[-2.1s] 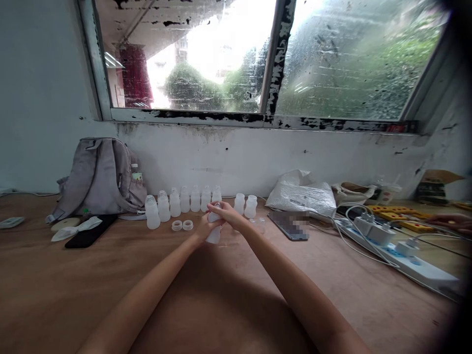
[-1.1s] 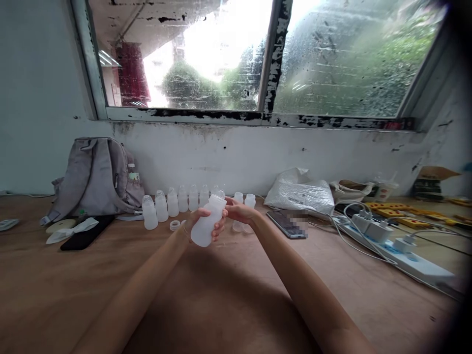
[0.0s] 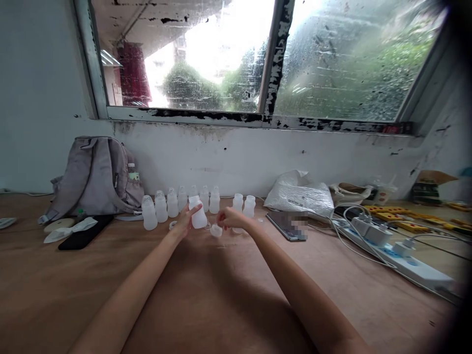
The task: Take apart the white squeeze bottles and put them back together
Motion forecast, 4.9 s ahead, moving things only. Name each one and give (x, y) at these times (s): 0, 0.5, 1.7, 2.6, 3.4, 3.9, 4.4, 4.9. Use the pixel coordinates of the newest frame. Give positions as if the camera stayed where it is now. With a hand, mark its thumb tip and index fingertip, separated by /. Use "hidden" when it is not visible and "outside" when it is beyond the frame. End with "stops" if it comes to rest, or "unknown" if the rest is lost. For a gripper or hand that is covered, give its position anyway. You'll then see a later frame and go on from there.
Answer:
white squeeze bottle body: (198, 213) (206, 210) (225, 204) stops
white screw ring: (216, 231) (214, 238) (212, 237) (212, 237) (212, 237) (213, 236) (197, 222) (197, 226)
clear nozzle tip: (218, 223) (214, 231) (213, 229) (214, 229) (215, 232) (217, 233) (225, 226) (224, 228)
left hand: (202, 205)/(202, 203) (213, 216)/(208, 204) (217, 241)/(216, 233) (217, 243)/(215, 232) (216, 243)/(214, 234) (219, 242)/(216, 234) (201, 224)/(199, 217) (200, 226)/(197, 224)
right hand: (220, 225)/(219, 225) (211, 208)/(210, 204) (229, 196)/(227, 196) (226, 197)/(225, 194) (215, 235)/(216, 233) (221, 232)/(218, 232) (225, 224)/(224, 222) (224, 227)/(223, 223)

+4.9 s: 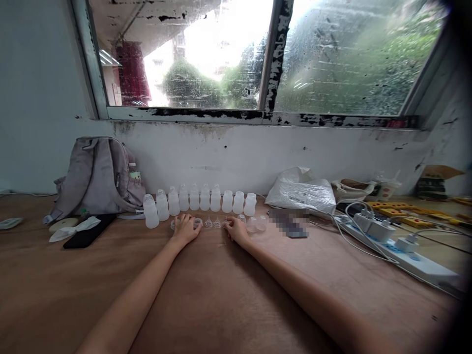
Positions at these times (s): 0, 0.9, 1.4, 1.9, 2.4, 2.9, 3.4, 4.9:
white squeeze bottle body: (215, 201) (215, 201) (215, 201) (215, 201) (215, 201) (215, 201) (215, 201) (224, 253)
clear dome cap: (216, 187) (216, 187) (216, 187) (216, 187) (216, 187) (216, 187) (216, 187) (239, 239)
white screw ring: (215, 193) (215, 193) (215, 193) (215, 193) (215, 193) (215, 193) (215, 193) (234, 245)
left hand: (201, 223)/(198, 222) (200, 223)/(199, 221) (200, 223)/(200, 221) (201, 224)/(201, 218) (201, 224)/(200, 219) (201, 225)/(201, 219) (201, 224)/(201, 220) (225, 265)/(219, 252)

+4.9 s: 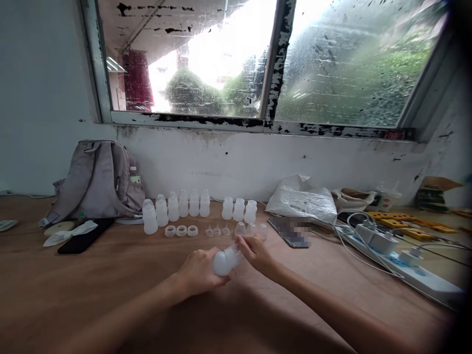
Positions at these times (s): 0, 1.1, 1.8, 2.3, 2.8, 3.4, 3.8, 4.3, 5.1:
white squeeze bottle body: (223, 263) (191, 254) (204, 279) (195, 289) (189, 273) stops
clear dome cap: (240, 249) (269, 239) (268, 244) stops
white screw ring: (234, 255) (190, 237) (217, 258) (216, 259) (209, 250) (209, 252) stops
clear nozzle tip: hidden (190, 226) (223, 251) (223, 252) (216, 244) (216, 246) stops
left hand: (225, 276)/(219, 262) (199, 258)/(190, 239) (213, 283)/(211, 265) (197, 269)/(217, 280) (196, 260)/(204, 267) (199, 264)/(205, 268) stops
right hand: (240, 232)/(246, 248) (264, 235)/(266, 230) (211, 246)/(219, 255) (211, 254)/(216, 255) (217, 236)/(219, 244) (217, 239)/(222, 247) (216, 238)/(222, 250) (217, 249)/(216, 247) (217, 246)/(213, 249)

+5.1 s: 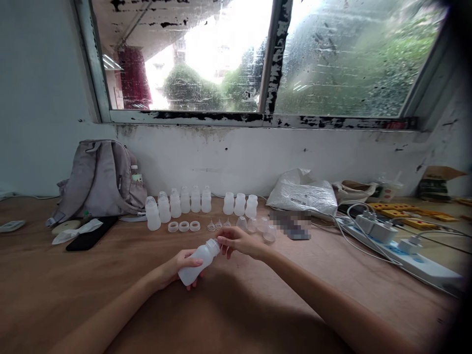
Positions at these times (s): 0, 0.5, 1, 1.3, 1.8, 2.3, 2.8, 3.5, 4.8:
white squeeze bottle body: (195, 266) (194, 262) (199, 229) (208, 206) (217, 202) stops
white screw ring: (212, 248) (215, 237) (222, 248) (222, 248) (221, 248) (220, 247) (193, 242) (198, 255) (167, 236)
clear nozzle tip: (219, 242) (221, 231) (222, 241) (222, 241) (222, 242) (220, 242) (198, 240) (202, 252) (213, 234)
left hand: (203, 259)/(207, 259) (202, 254)/(205, 253) (204, 234)/(201, 223) (211, 219)/(199, 204) (222, 244)/(220, 235) (223, 255)/(223, 241) (196, 248)/(199, 234) (198, 263)/(201, 247) (170, 239)/(168, 232)
right hand: (218, 238)/(216, 242) (221, 236)/(218, 234) (214, 224)/(211, 215) (215, 200)/(214, 199) (219, 195)/(217, 194) (220, 195)/(217, 194) (201, 243)/(199, 237) (206, 255)/(204, 254) (218, 235)/(215, 229)

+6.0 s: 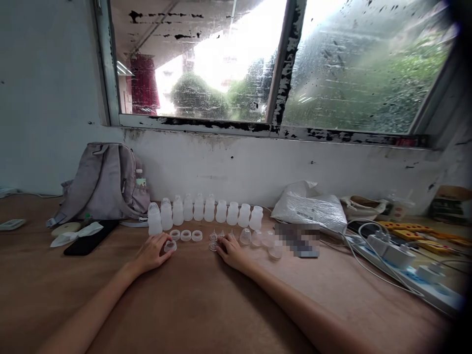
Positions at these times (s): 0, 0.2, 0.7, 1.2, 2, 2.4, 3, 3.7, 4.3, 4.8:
white squeeze bottle body: (209, 210) (209, 210) (209, 210) (209, 210) (208, 216) (202, 270) (203, 269) (191, 256) (193, 259) (197, 265)
clear dome cap: (210, 197) (210, 197) (210, 197) (210, 197) (216, 204) (229, 268) (234, 267) (265, 241) (262, 246) (262, 251)
white screw ring with clear nozzle: (209, 203) (209, 203) (209, 203) (209, 203) (213, 208) (221, 268) (224, 266) (208, 243) (211, 248) (216, 263)
left hand: (173, 249)/(173, 243) (173, 250)/(173, 244) (174, 248)/(174, 244) (173, 247)/(175, 245) (184, 254)/(187, 241) (204, 284)/(204, 253) (207, 273)/(205, 268) (190, 244)/(198, 254) (194, 249)/(200, 262) (193, 275)/(199, 257)
right hand: (218, 247)/(216, 240) (216, 249)/(215, 241) (216, 249)/(215, 241) (219, 232)/(217, 227) (211, 208)/(210, 201) (230, 262)/(228, 258) (233, 266)/(227, 257) (263, 243)/(261, 233) (258, 247)/(256, 237) (215, 276)/(209, 258)

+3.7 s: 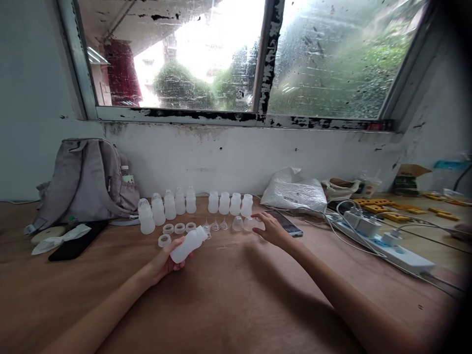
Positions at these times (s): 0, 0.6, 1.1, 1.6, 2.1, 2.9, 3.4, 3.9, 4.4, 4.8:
white squeeze bottle body: (186, 247) (188, 250) (193, 255) (192, 255) (188, 251) (186, 247) (188, 246) (186, 247) (187, 238) (185, 233)
clear dome cap: (255, 225) (253, 231) (253, 235) (253, 235) (253, 235) hidden hidden hidden hidden hidden
white screw ring with clear nozzle: (201, 233) (204, 237) (210, 250) (208, 248) (205, 239) (203, 236) (206, 232) (206, 230) (217, 228) (210, 253)
left hand: (183, 236)/(192, 244) (188, 239)/(194, 252) (188, 264)/(194, 247) (192, 262)/(193, 245) (184, 237)/(192, 253) (183, 237)/(187, 252) (185, 236)/(192, 248) (184, 234)/(195, 243) (179, 233)/(190, 235) (183, 237)/(186, 231)
right hand: (254, 228)/(251, 219) (249, 232)/(247, 223) (210, 263)/(204, 247) (211, 255)/(208, 247) (211, 242)/(202, 231) (212, 226)/(217, 236) (214, 225)/(215, 226) (214, 223)/(213, 222) (216, 216)/(217, 220) (200, 229)/(198, 216)

